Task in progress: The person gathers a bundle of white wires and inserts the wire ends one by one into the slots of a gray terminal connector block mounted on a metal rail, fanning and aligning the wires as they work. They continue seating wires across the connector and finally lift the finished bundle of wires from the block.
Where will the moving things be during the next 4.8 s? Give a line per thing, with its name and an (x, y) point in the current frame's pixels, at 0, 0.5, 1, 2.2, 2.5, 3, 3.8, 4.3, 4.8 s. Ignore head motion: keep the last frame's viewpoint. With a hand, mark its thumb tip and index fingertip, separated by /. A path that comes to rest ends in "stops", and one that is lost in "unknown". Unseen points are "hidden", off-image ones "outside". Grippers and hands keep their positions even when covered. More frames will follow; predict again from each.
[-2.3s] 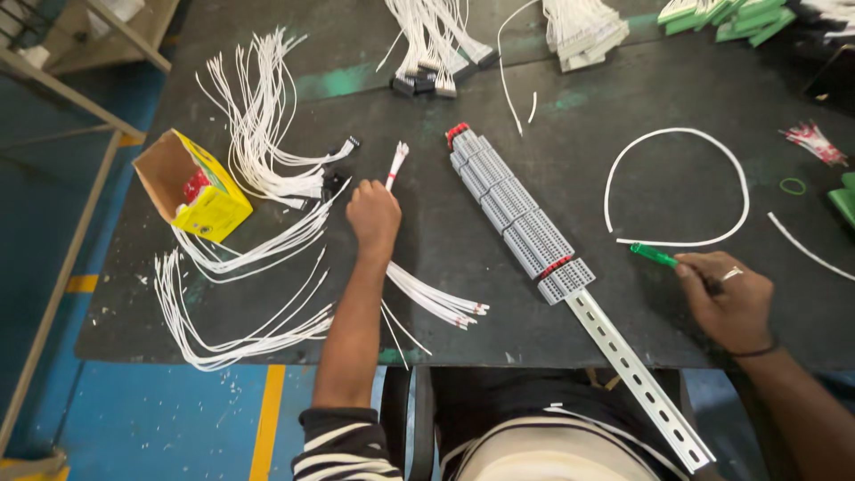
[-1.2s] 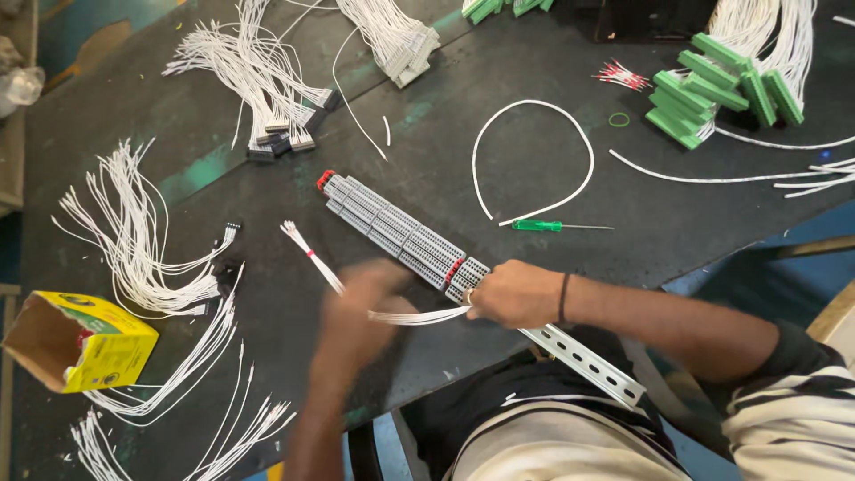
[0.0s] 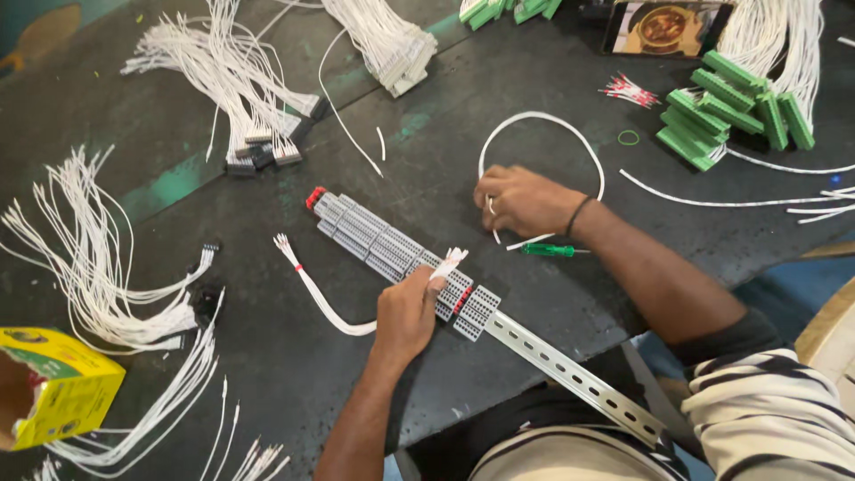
white wire bundle with red band: (358, 330) (398, 301) (402, 308) (414, 317) (416, 324) (425, 331) (436, 348) stops
long white sleeve tube: (554, 119) (595, 91) (578, 158) (544, 200) (549, 210) (571, 208) (565, 228) stops
left hand: (440, 279)/(435, 287) (467, 247)/(465, 251) (447, 250)/(453, 248) (463, 281)/(457, 282) (461, 288)/(456, 289) (466, 294)/(463, 294) (485, 311)/(480, 310) (481, 316)/(473, 317) (487, 320)/(479, 320)
right hand: (500, 233)/(489, 235) (526, 206)/(521, 205) (482, 220)/(472, 214) (481, 248)/(478, 248) (475, 265)/(471, 266) (478, 277)/(476, 273) (504, 284)/(502, 284) (495, 293)/(491, 291) (484, 314)/(477, 313)

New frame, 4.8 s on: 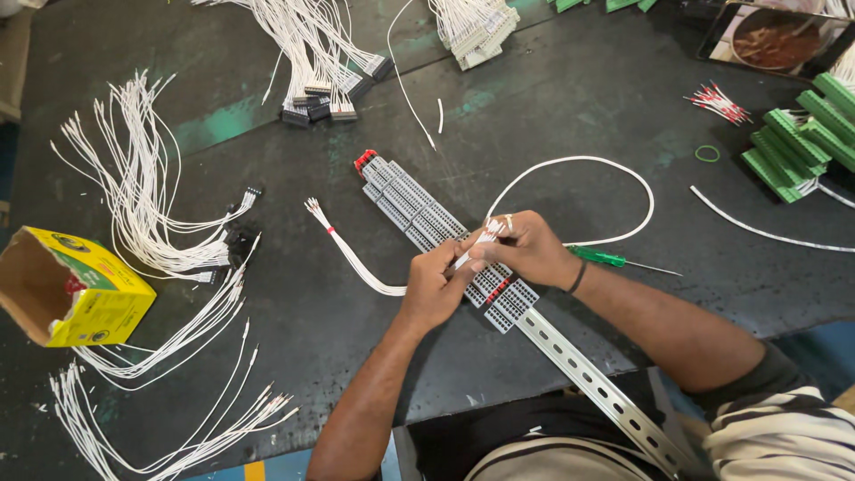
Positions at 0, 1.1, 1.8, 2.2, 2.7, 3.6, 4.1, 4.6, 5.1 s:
white wire bundle with red band: (397, 291) (386, 293) (371, 291) (366, 297) (364, 290) stops
long white sleeve tube: (604, 160) (580, 160) (550, 162) (548, 169) (484, 150) (473, 159) (470, 165) (479, 172) (463, 172)
left hand: (478, 260)/(468, 261) (452, 252)/(447, 257) (438, 249)/(437, 250) (422, 253)/(420, 260) (420, 249)/(417, 257) (418, 255)/(410, 262) (416, 257)/(408, 264) (416, 262)/(417, 260) (419, 256)/(420, 251)
right hand: (475, 250)/(466, 248) (471, 257)/(466, 253) (491, 217)/(475, 204) (488, 211)/(484, 195) (479, 202)/(478, 193) (468, 208)/(465, 199) (462, 224)/(457, 215) (443, 276)/(436, 269) (468, 214)/(457, 206)

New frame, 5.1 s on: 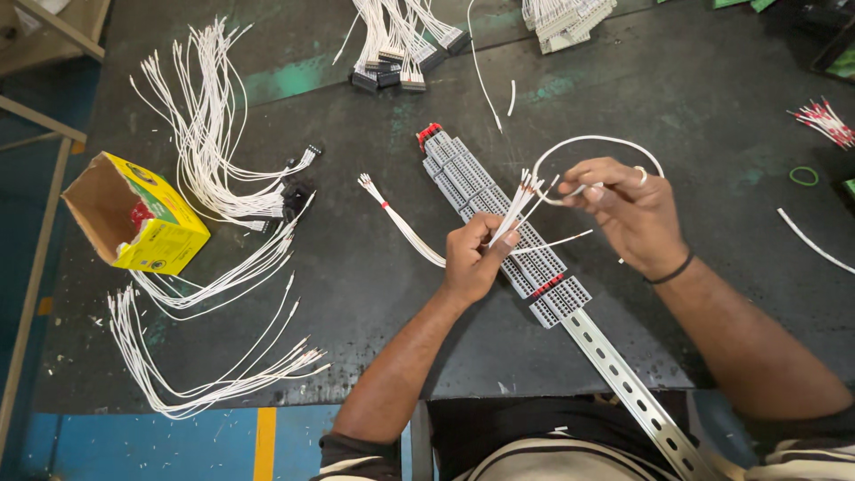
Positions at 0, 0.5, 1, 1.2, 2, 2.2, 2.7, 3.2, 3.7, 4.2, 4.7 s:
white wire bundle with red band: (441, 262) (440, 262) (436, 264) (431, 263) (423, 266) (423, 266) (422, 262) (419, 264) (419, 261) (424, 263) (422, 267)
long white sleeve tube: (601, 138) (568, 137) (576, 141) (582, 137) (564, 140) (565, 143) (555, 139) (550, 141) (541, 133) (563, 145) (558, 147)
left hand: (514, 234)/(513, 229) (516, 240)/(512, 239) (515, 242)/(509, 241) (510, 241)/(502, 241) (492, 235)/(490, 239) (494, 237)/(496, 234) (497, 235)/(494, 235) (495, 237)/(491, 237) (496, 234)/(492, 234) (500, 235)/(496, 232) (486, 235)/(495, 228)
right hand: (594, 191)/(584, 179) (588, 195)/(586, 184) (559, 216)/(552, 212) (539, 235)/(531, 227) (573, 189)/(564, 178) (573, 194)/(562, 178) (567, 190)/(566, 181) (559, 194)/(560, 187) (566, 190)/(567, 179) (551, 211)/(553, 195) (532, 251)/(518, 250)

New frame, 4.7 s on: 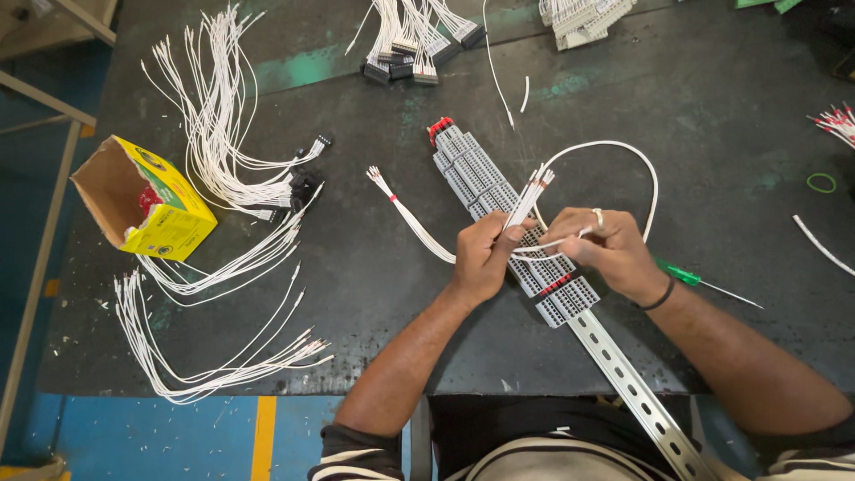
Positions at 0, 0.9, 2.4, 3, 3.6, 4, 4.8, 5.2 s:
white wire bundle with red band: (452, 259) (453, 258) (457, 263) (465, 248) (441, 268) (396, 286) (370, 304) (376, 311)
long white sleeve tube: (598, 142) (560, 161) (574, 155) (607, 144) (600, 172) (538, 199) (475, 224) (493, 237)
left hand: (518, 228)/(527, 222) (527, 236)/(524, 240) (536, 242)/(527, 245) (531, 237)/(527, 238) (497, 258)/(493, 257) (452, 277)/(453, 275) (435, 295)/(437, 294) (444, 303)/(444, 302)
right hand: (566, 246)/(551, 245) (602, 203)/(596, 196) (592, 225)/(586, 218) (564, 238)/(559, 228) (523, 267)/(520, 260) (466, 290)/(462, 280) (477, 273)/(465, 264) (504, 272)/(501, 267)

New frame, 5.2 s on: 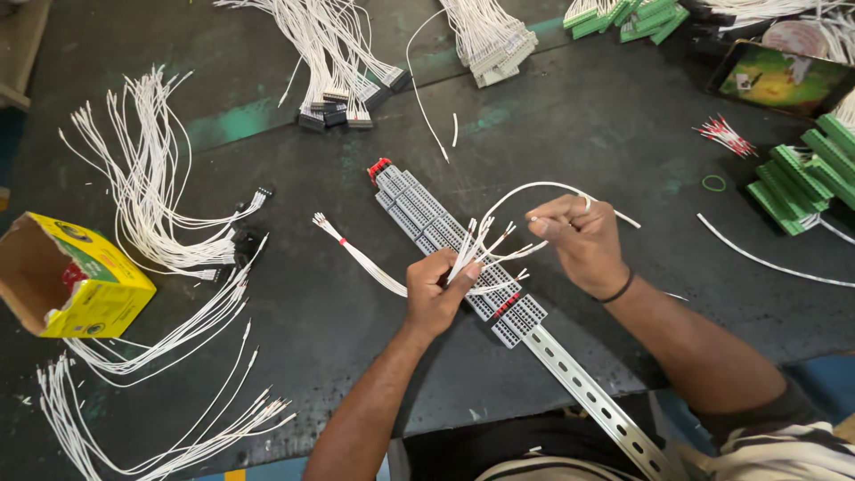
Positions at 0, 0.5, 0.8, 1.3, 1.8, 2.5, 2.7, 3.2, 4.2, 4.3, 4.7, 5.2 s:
white wire bundle with red band: (401, 290) (404, 292) (402, 292) (404, 288) (416, 282) (376, 294) (371, 298) (369, 311) stops
long white sleeve tube: (518, 188) (506, 184) (509, 187) (519, 181) (565, 173) (540, 190) (533, 198) (506, 226) (479, 210) (480, 208) (480, 201) (480, 200)
left hand: (476, 268)/(473, 270) (475, 264)/(475, 267) (472, 262)/(471, 264) (473, 261)/(471, 263) (470, 268)/(472, 261) (438, 281)/(435, 278) (430, 286)/(423, 278) (431, 295)/(425, 292) (443, 297)/(438, 301) (444, 297)/(440, 299) (450, 297)/(445, 295) (446, 291)/(445, 288)
right hand: (536, 224)/(532, 220) (545, 215)/(536, 205) (540, 220)/(536, 207) (515, 249)/(512, 242) (503, 289)/(493, 278) (498, 250)/(483, 237) (492, 254)/(483, 249) (471, 275)/(463, 268) (500, 256)/(493, 252) (500, 255)/(492, 252) (465, 296)/(457, 293) (503, 245)/(493, 235)

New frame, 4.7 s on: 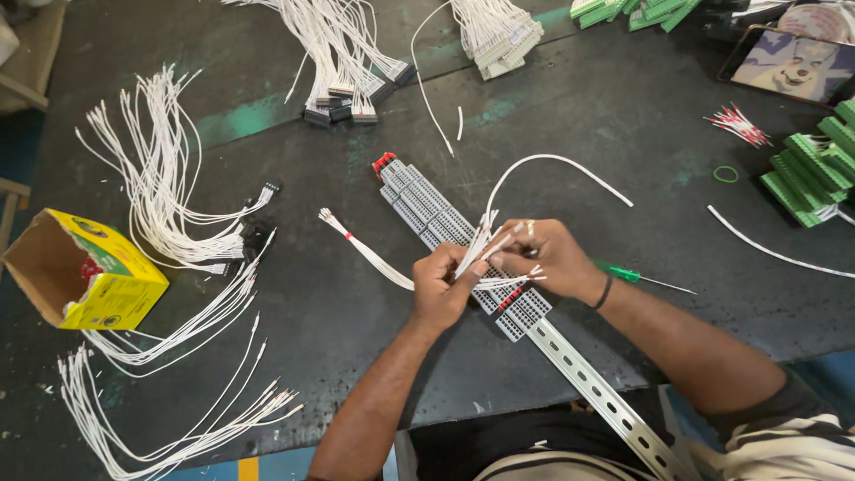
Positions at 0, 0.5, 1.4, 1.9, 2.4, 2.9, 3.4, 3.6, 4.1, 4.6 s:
long white sleeve tube: (513, 166) (514, 162) (489, 167) (486, 163) (481, 165) (479, 163) (481, 158) (481, 156) (480, 158) (457, 182)
left hand: (481, 263)/(475, 262) (476, 258)/(475, 256) (480, 257)/(473, 262) (481, 255)/(471, 262) (472, 248)/(475, 251) (481, 252)/(471, 257) (479, 252)/(475, 250) (473, 246)/(468, 247) stops
right hand: (496, 262)/(488, 258) (537, 208)/(527, 198) (536, 210)/(539, 186) (505, 239)/(500, 222) (508, 232)/(508, 237) (543, 205)/(517, 219) (499, 238)/(492, 234) (502, 236)/(492, 233) (534, 195)/(524, 185) (537, 200)/(533, 196)

